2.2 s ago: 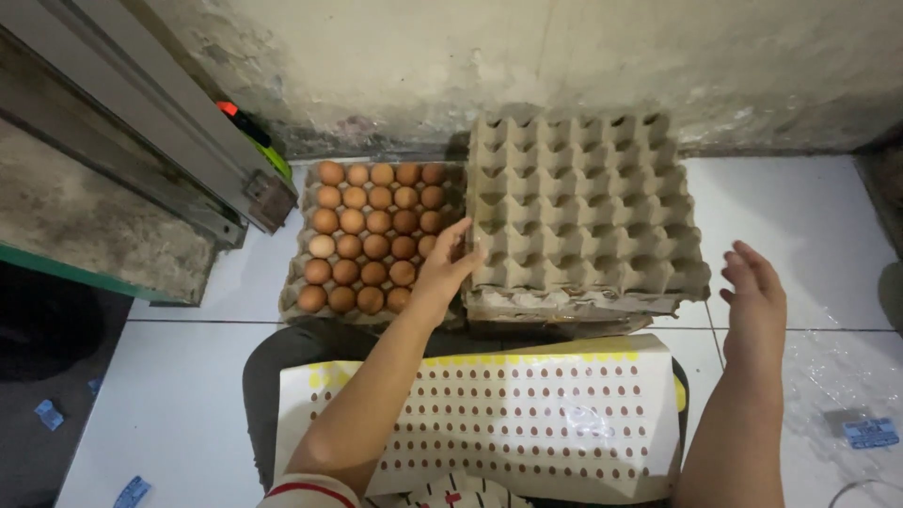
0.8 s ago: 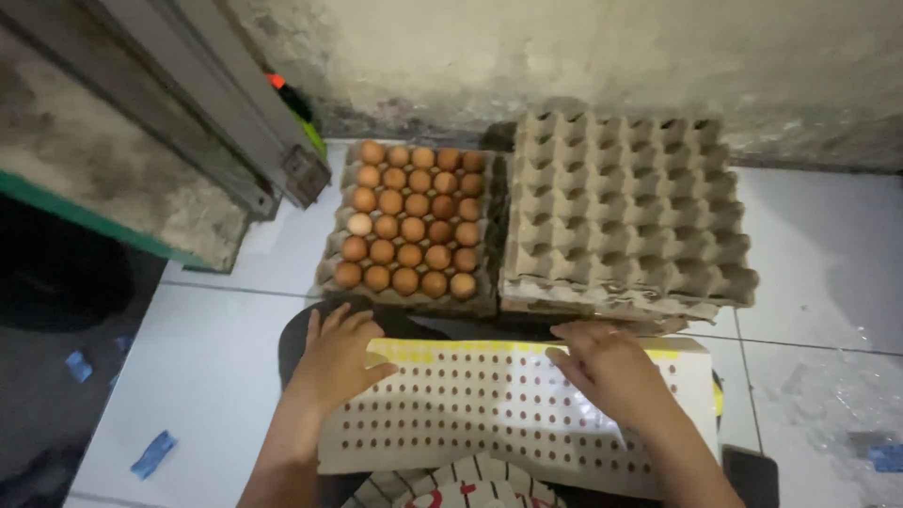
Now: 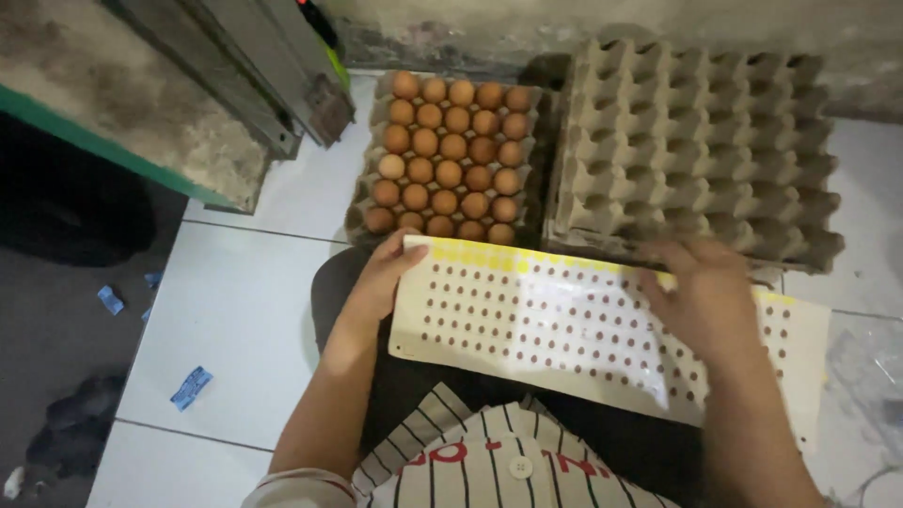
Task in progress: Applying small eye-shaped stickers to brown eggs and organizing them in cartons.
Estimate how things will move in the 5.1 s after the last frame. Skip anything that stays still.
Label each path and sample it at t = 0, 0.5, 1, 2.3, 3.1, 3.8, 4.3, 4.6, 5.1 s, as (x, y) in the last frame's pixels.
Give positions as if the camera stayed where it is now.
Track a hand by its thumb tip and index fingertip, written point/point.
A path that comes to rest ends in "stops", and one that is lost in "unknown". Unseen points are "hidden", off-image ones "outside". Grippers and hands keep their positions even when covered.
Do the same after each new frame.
white sticker sheet: (593, 336) (588, 337) (587, 335) (610, 342) (605, 344) (595, 354) (596, 342) (592, 342) (598, 355)
small eye-shaped sticker: hidden hidden hidden hidden hidden hidden (560, 239) (551, 237) (524, 240)
left hand: (426, 248)/(423, 241) (415, 245)/(416, 239) (415, 244)/(414, 242) (521, 268)/(534, 232) (522, 270)/(530, 239) (519, 269)/(522, 241) (497, 253)/(470, 253) (497, 267)/(462, 266) (455, 243)/(439, 216)
right hand: (636, 279)/(641, 249) (540, 281)/(541, 252) (536, 278)/(533, 253) (531, 282)/(528, 264) (534, 275)/(533, 274) (538, 286)/(542, 267) (555, 279)/(563, 237) (551, 290)/(556, 235) (532, 292)/(531, 244)

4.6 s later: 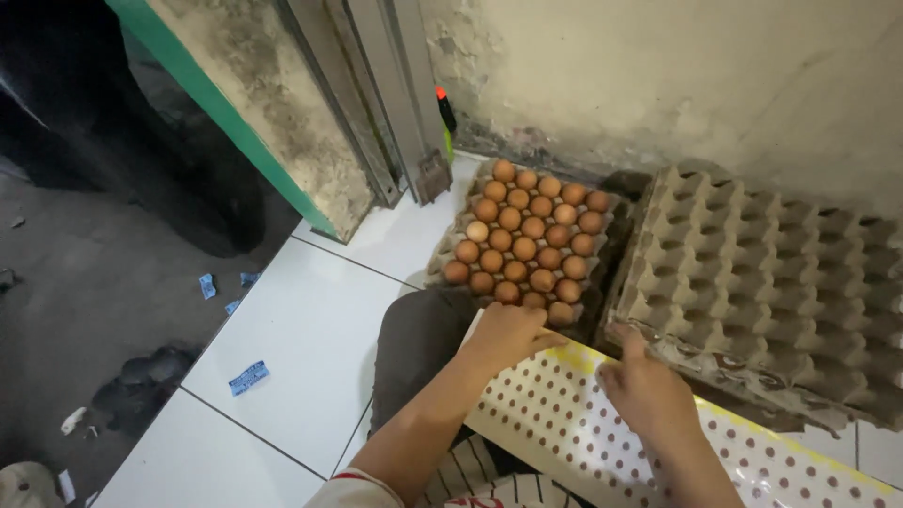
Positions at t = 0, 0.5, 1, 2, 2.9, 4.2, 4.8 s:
white sticker sheet: (642, 437) (654, 458) stops
brown egg: (506, 292) hidden hidden (555, 310) (566, 325) stops
small eye-shaped sticker: (618, 327) (590, 325) (585, 326) (632, 326) (579, 326) stops
left hand: (564, 341)/(530, 331) (524, 312)/(515, 285) (499, 308)/(510, 285) (549, 307)/(562, 280) (563, 319)/(570, 302) (571, 338)/(570, 303) (571, 340)/(569, 304)
right hand: (610, 376)/(622, 327) (589, 374)/(596, 330) (586, 374)/(589, 334) (641, 343)/(642, 327) (586, 318)/(584, 323) stops

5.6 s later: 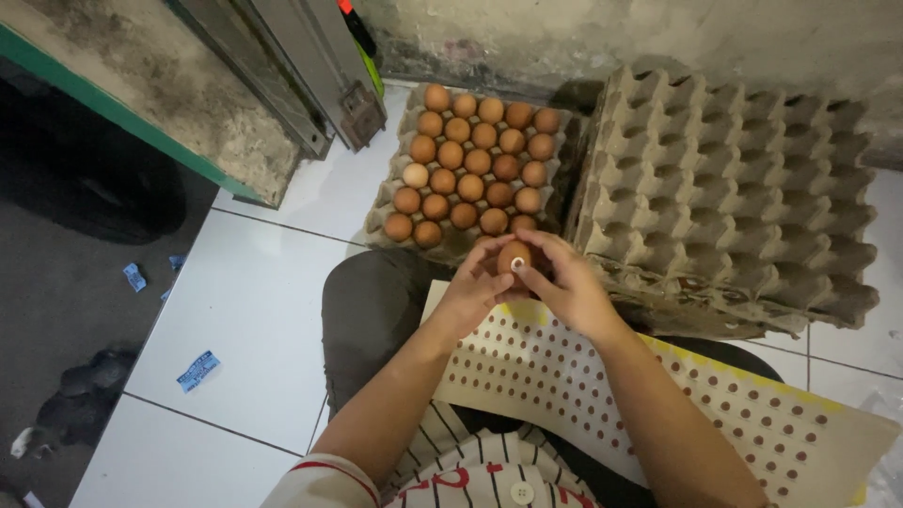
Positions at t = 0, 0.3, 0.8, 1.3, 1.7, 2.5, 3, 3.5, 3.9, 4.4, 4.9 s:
left hand: (516, 274)/(512, 235) (514, 275)/(509, 235) (516, 277)/(509, 233) (520, 279)/(513, 234) (520, 285)/(514, 240) (518, 281)/(511, 238) (517, 280)/(513, 236) (522, 294)/(514, 245) (522, 298)/(516, 242) (516, 288)/(510, 236) (516, 290)/(511, 237)

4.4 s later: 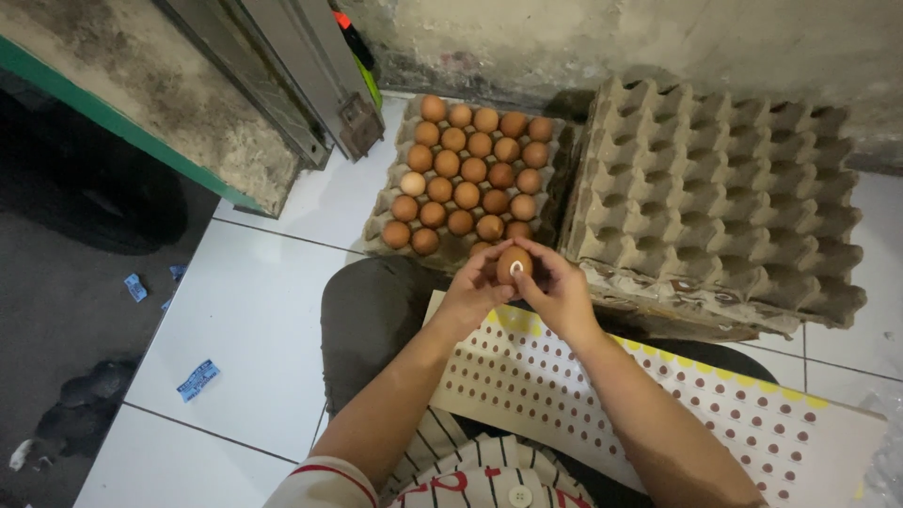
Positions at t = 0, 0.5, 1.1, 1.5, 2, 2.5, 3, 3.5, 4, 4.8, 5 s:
brown egg: (515, 265) (516, 266) (518, 268) (519, 275) (519, 271) (516, 269) (518, 275) (518, 274) (517, 269) (525, 280) (563, 253)
small eye-shaped sticker: (516, 268) (517, 269) (520, 273) (524, 281) (521, 277) (519, 272) (524, 283) (520, 281) (518, 274) (525, 289) (560, 265)
left hand: (514, 290)/(508, 239) (514, 292)/(508, 240) (517, 295)/(510, 242) (524, 302)/(519, 248) (523, 298)/(517, 245) (516, 296)/(511, 244) (523, 303)/(517, 250) (521, 302)/(514, 250) (519, 296)/(512, 244) (522, 308)/(507, 232) (543, 315)/(532, 257)
right hand: (518, 277)/(520, 245) (519, 278)/(521, 246) (521, 274)/(521, 246) (525, 267)/(526, 254) (522, 270)/(519, 249) (521, 283)/(521, 247) (528, 273)/(525, 254) (523, 272)/(520, 253) (519, 281)/(520, 249) (532, 306)/(522, 258) (561, 284)/(564, 226)

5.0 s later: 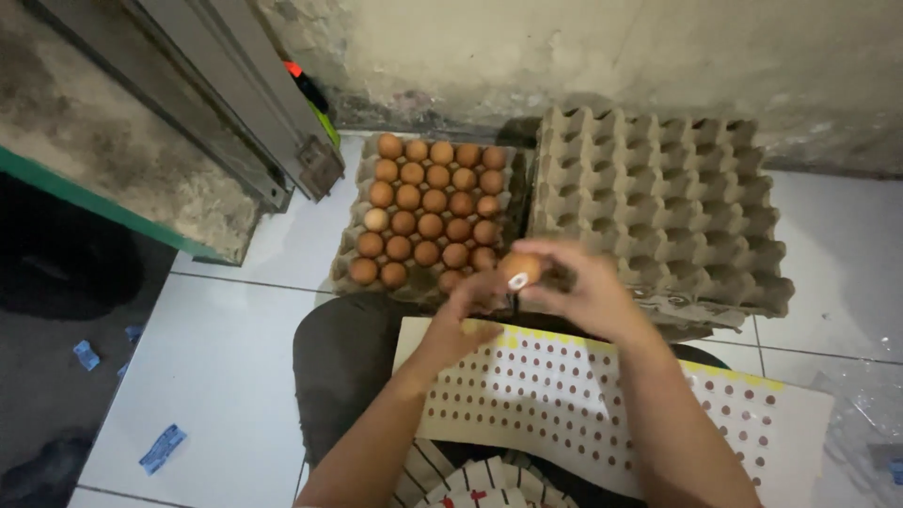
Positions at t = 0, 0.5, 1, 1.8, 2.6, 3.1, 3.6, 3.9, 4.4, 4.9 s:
white sticker sheet: (593, 399) (590, 402) (587, 397) (578, 381) (584, 380) (583, 382) (567, 387) (567, 394) (580, 384) (580, 384)
brown egg: (519, 270) (562, 243) stops
small eye-shaped sticker: (518, 281) (563, 257) (557, 251) stops
small eye-shaped sticker: hidden hidden hidden hidden hidden hidden (538, 277) (528, 276) (476, 279) (485, 281)
left hand: (510, 331)/(495, 277) (511, 340)/(509, 323) (503, 334)/(503, 321) (516, 336)/(515, 303) (509, 318)/(520, 291) (508, 313)/(517, 294) (501, 329)/(505, 314) (483, 333)/(468, 307) (395, 283)/(394, 257) (388, 288)/(393, 259)
right hand: (521, 299)/(518, 245) (572, 255)/(556, 223) (580, 252)/(554, 216) (531, 331)/(526, 315) (524, 326)/(519, 313) (523, 325)/(521, 323) (536, 338)/(543, 284) (539, 341)/(536, 280) (499, 333)/(484, 285) (501, 338)/(490, 283)

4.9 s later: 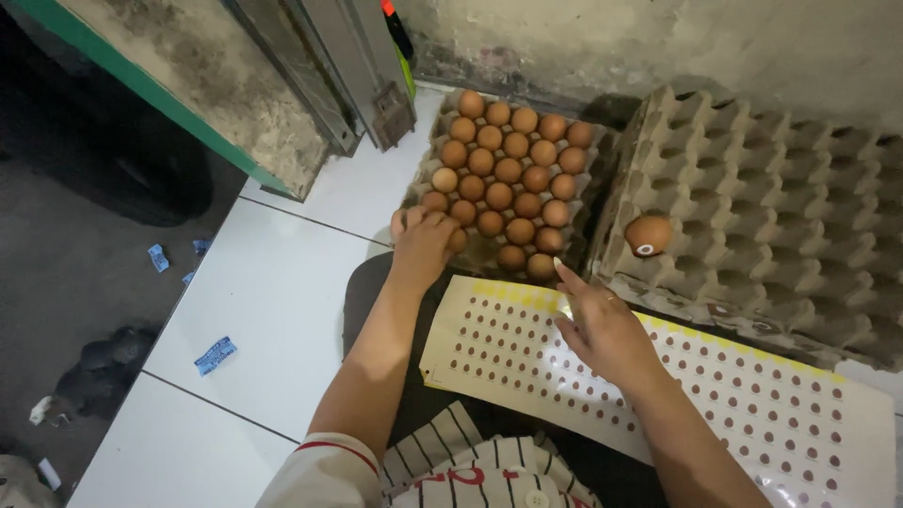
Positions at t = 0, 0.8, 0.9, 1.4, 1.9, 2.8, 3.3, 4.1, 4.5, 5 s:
brown egg: (454, 240) (508, 250) (532, 261) (551, 275) (555, 284) stops
small eye-shaped sticker: (557, 262) (566, 253) (573, 252) (584, 266) (589, 286) (575, 293) (570, 292) (568, 290) (567, 289) (559, 286)
left hand: (447, 252)/(456, 223) (516, 259)/(501, 230) (537, 264)/(524, 242) (555, 285)/(557, 250) (542, 284)/(555, 262) (544, 285)/(559, 261) (545, 287)/(555, 265) (546, 287)/(553, 267) (552, 294)/(554, 267) (553, 287)/(557, 255)
right hand: (563, 324)/(563, 266) (566, 316)/(571, 259) (568, 311)/(579, 254) (583, 290)/(582, 270) (600, 287)/(595, 286) (582, 287)/(579, 286) (576, 291)/(575, 287) (571, 295)/(571, 285) (567, 296)/(570, 287) (573, 293)/(571, 260)

